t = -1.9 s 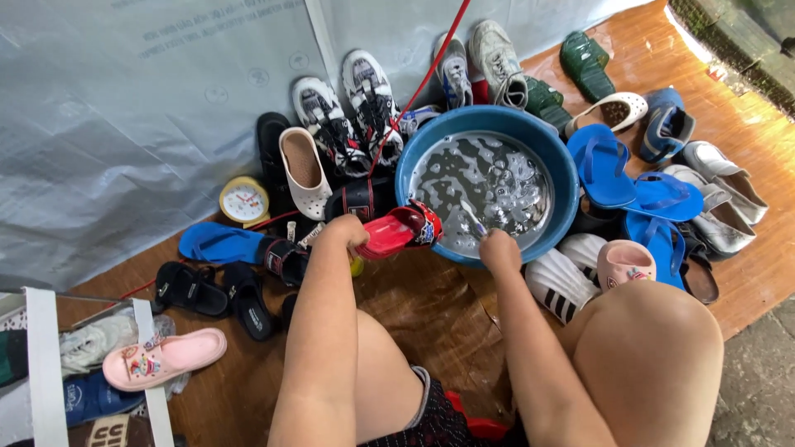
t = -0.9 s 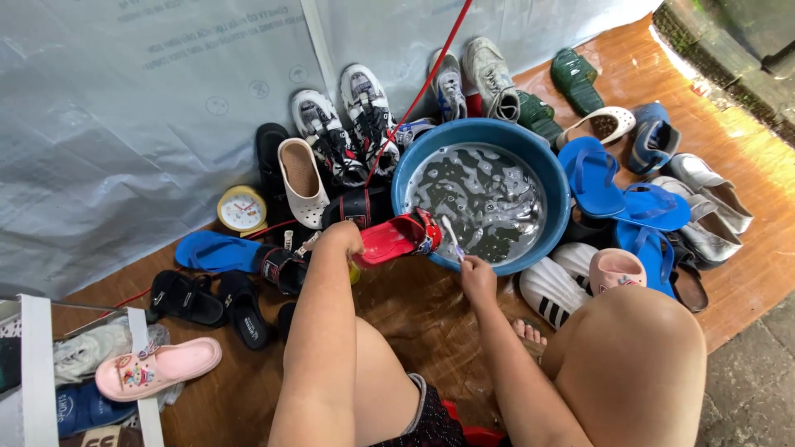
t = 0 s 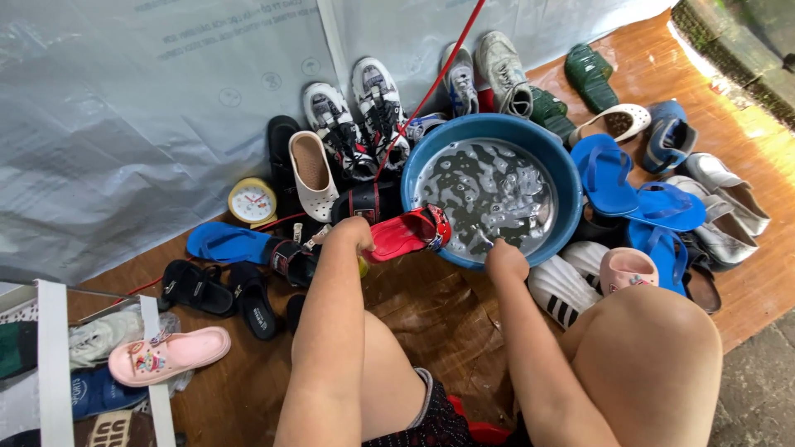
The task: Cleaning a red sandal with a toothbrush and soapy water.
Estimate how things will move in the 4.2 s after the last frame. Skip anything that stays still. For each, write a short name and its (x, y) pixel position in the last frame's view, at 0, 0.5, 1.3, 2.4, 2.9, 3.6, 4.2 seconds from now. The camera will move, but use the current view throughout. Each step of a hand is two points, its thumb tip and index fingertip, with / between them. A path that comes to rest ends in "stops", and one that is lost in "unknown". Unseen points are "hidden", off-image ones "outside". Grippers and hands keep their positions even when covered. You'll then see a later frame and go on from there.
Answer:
red sandal with patterned strap: (407, 233) (408, 231) (401, 236) (388, 258) stops
white and purple toothbrush: (484, 237) (462, 236) (449, 248) (421, 264) (420, 257) (424, 261) hidden
left hand: (372, 251)/(360, 247) (371, 252)/(359, 248) (372, 245)/(362, 252) (377, 271)/(363, 259) (369, 293)/(370, 297) (376, 275)/(381, 288) (383, 276)/(384, 272)
right hand: (494, 255)/(494, 249) (471, 257)/(467, 250) (457, 277)/(454, 273) (434, 289)/(433, 284) (434, 283)/(432, 282) (439, 283)/(439, 281) (452, 213)/(454, 214)

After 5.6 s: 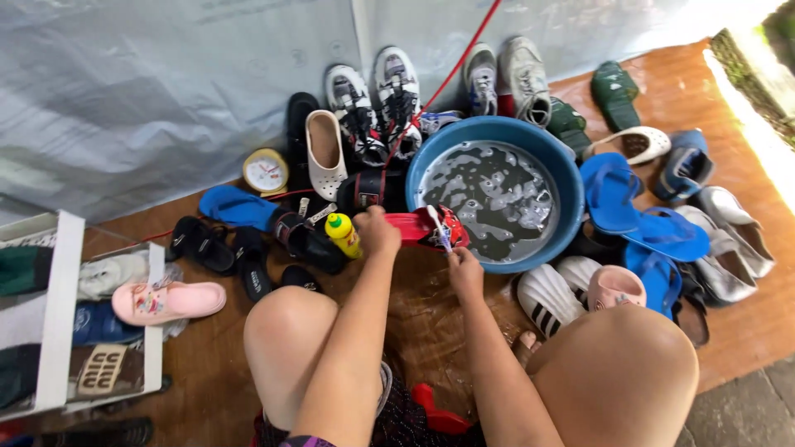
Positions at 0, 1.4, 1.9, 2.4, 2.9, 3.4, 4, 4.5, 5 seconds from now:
red sandal with patterned strap: (422, 227) (424, 202) (430, 203) (424, 206) (424, 210) (427, 216) (426, 227) stops
white and purple toothbrush: (441, 231) (461, 218) (455, 219) (467, 228) (461, 226) (473, 228) (465, 234) (462, 236) (457, 232)
left hand: (393, 229)/(376, 211) (403, 215)/(399, 203) (401, 215)/(399, 201) (400, 213)/(398, 203) (393, 205)/(395, 207) (389, 213)/(386, 218) (390, 219)/(393, 216) (392, 252)/(394, 222) (381, 237)/(388, 209)
right hand: (450, 254)/(449, 252) (471, 247)/(465, 245) (468, 248)/(462, 246) (475, 255)/(468, 254) (470, 254)/(462, 255) (480, 257)/(473, 256) (478, 263)/(471, 265) (472, 258)/(472, 258) (472, 255)/(464, 256)

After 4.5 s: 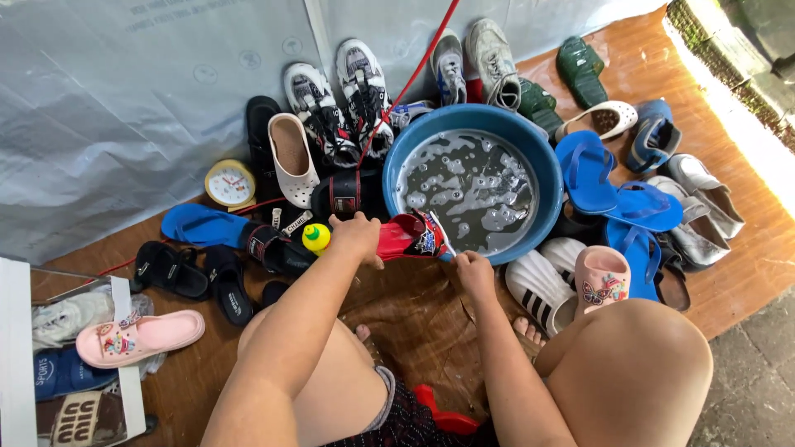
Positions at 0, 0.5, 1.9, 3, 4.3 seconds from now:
red sandal with patterned strap: (405, 236) (400, 232) (399, 225) (393, 222) (394, 215)
white and purple toothbrush: (443, 236) (438, 233) (436, 225) (429, 229) (416, 224)
left hand: (374, 262)/(372, 229) (360, 247)/(364, 216) (363, 209)/(362, 208) (372, 252)/(355, 219) (386, 219)/(356, 220)
right hand: (456, 258)/(456, 258) (456, 255)/(447, 257) (453, 245)/(447, 245) (442, 256)/(436, 258) (436, 254)/(432, 253)

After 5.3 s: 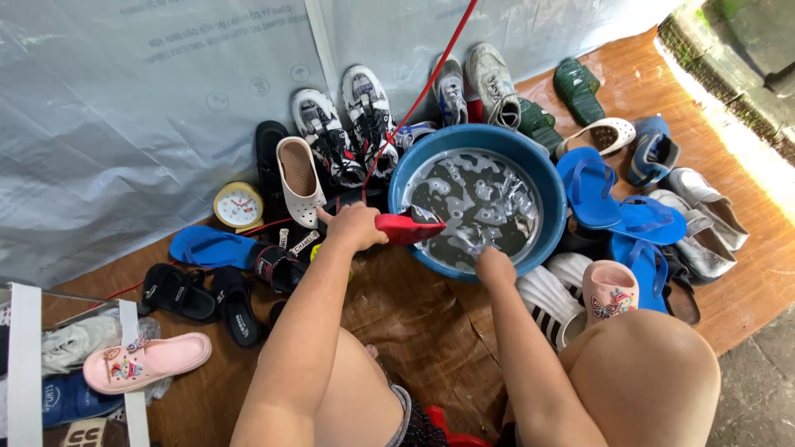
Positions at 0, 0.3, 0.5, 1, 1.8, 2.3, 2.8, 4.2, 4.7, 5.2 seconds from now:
white and purple toothbrush: (483, 242) (433, 231) (451, 232) (442, 229) (436, 229) (450, 232) (443, 235) (450, 236) (439, 235) (462, 223)
left hand: (385, 237)/(379, 218) (384, 235)/(378, 216) (382, 236)/(377, 216) (378, 235)/(377, 218) (371, 234)/(371, 218) (371, 235)/(372, 218) (362, 236)/(368, 218) (346, 226)/(360, 225) (348, 217)/(361, 219) (369, 235)/(370, 224)
right hand: (482, 254)/(484, 256) (453, 250)/(448, 249) (461, 256)/(458, 251) (459, 254)/(452, 251) (455, 255)/(451, 253) (458, 258)/(455, 256) (460, 260)/(454, 261) (467, 256)/(459, 256) (459, 256)/(454, 256) (476, 248)/(475, 247)

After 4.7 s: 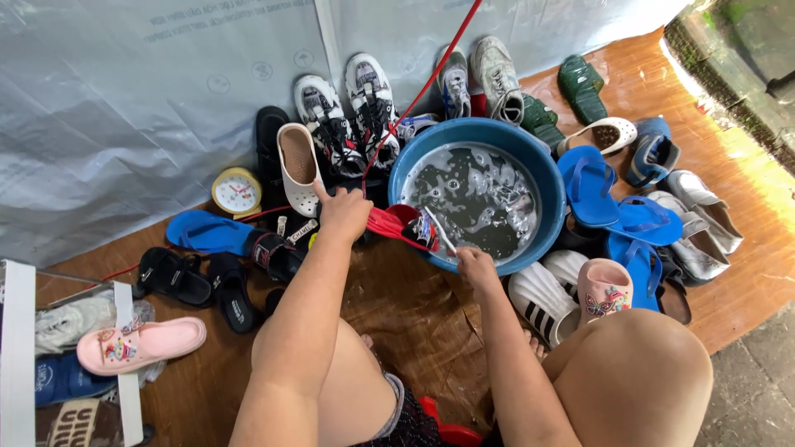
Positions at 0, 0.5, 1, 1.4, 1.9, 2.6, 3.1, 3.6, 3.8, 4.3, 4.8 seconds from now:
white and purple toothbrush: (441, 232) (465, 221) (438, 222) (423, 221) (423, 228) (487, 241) (419, 221) (406, 233) (429, 232) (418, 234) (398, 247)
left hand: (351, 212)/(365, 214) (372, 230)/(373, 219) (375, 230)/(374, 212) (376, 229)/(375, 212) (376, 231)/(373, 215) (372, 237)/(367, 218) (385, 235)/(371, 219) (385, 225)/(370, 218) (385, 224)/(367, 218) (387, 225)/(362, 218) (384, 218)/(361, 216)
right hand: (461, 253)/(456, 253) (478, 246)/(477, 245) (453, 249)/(448, 243) (442, 249)/(436, 243) (442, 257)/(438, 252) (492, 257)/(494, 258) (440, 248)/(435, 245) (417, 261)/(409, 260) (429, 261)/(422, 260) (419, 265)/(411, 267) (404, 278)/(396, 280)

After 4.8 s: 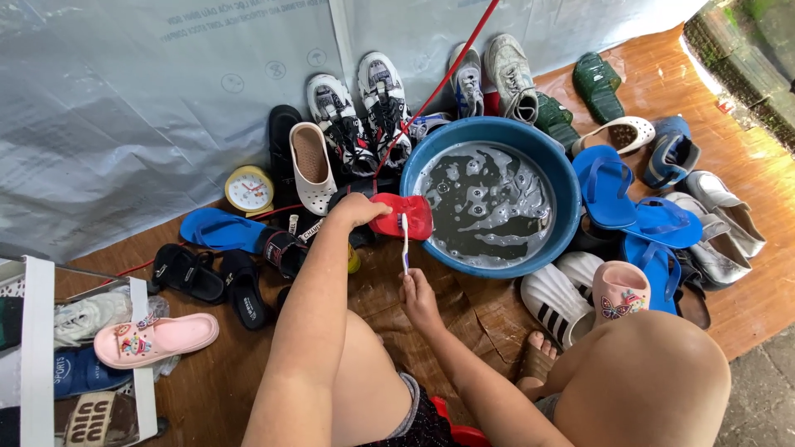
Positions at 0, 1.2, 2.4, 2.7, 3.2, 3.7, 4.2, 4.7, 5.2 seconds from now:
red sandal with patterned strap: (397, 216) (398, 214) (403, 219) (410, 224) (423, 215) (415, 213) stops
white and purple toothbrush: (405, 243) (416, 227) (418, 231) (444, 229) (477, 252) (445, 228) (447, 224) (454, 228) (477, 239)
left hand: (392, 215)/(368, 212) (392, 211)/(371, 212) (396, 225)/(374, 218) (402, 234)/(383, 219) (399, 232)/(403, 212) (394, 225)/(389, 209) (389, 230)/(392, 214) (382, 230)/(393, 217) (379, 232)/(390, 217)
right hand: (410, 275)/(402, 277) (429, 254)/(421, 254) (420, 263)/(413, 270) (444, 258)/(434, 266) (479, 260)/(482, 261) (458, 250)/(449, 255) (456, 249)/(448, 258) (466, 250)/(456, 261) (488, 247)/(491, 248)

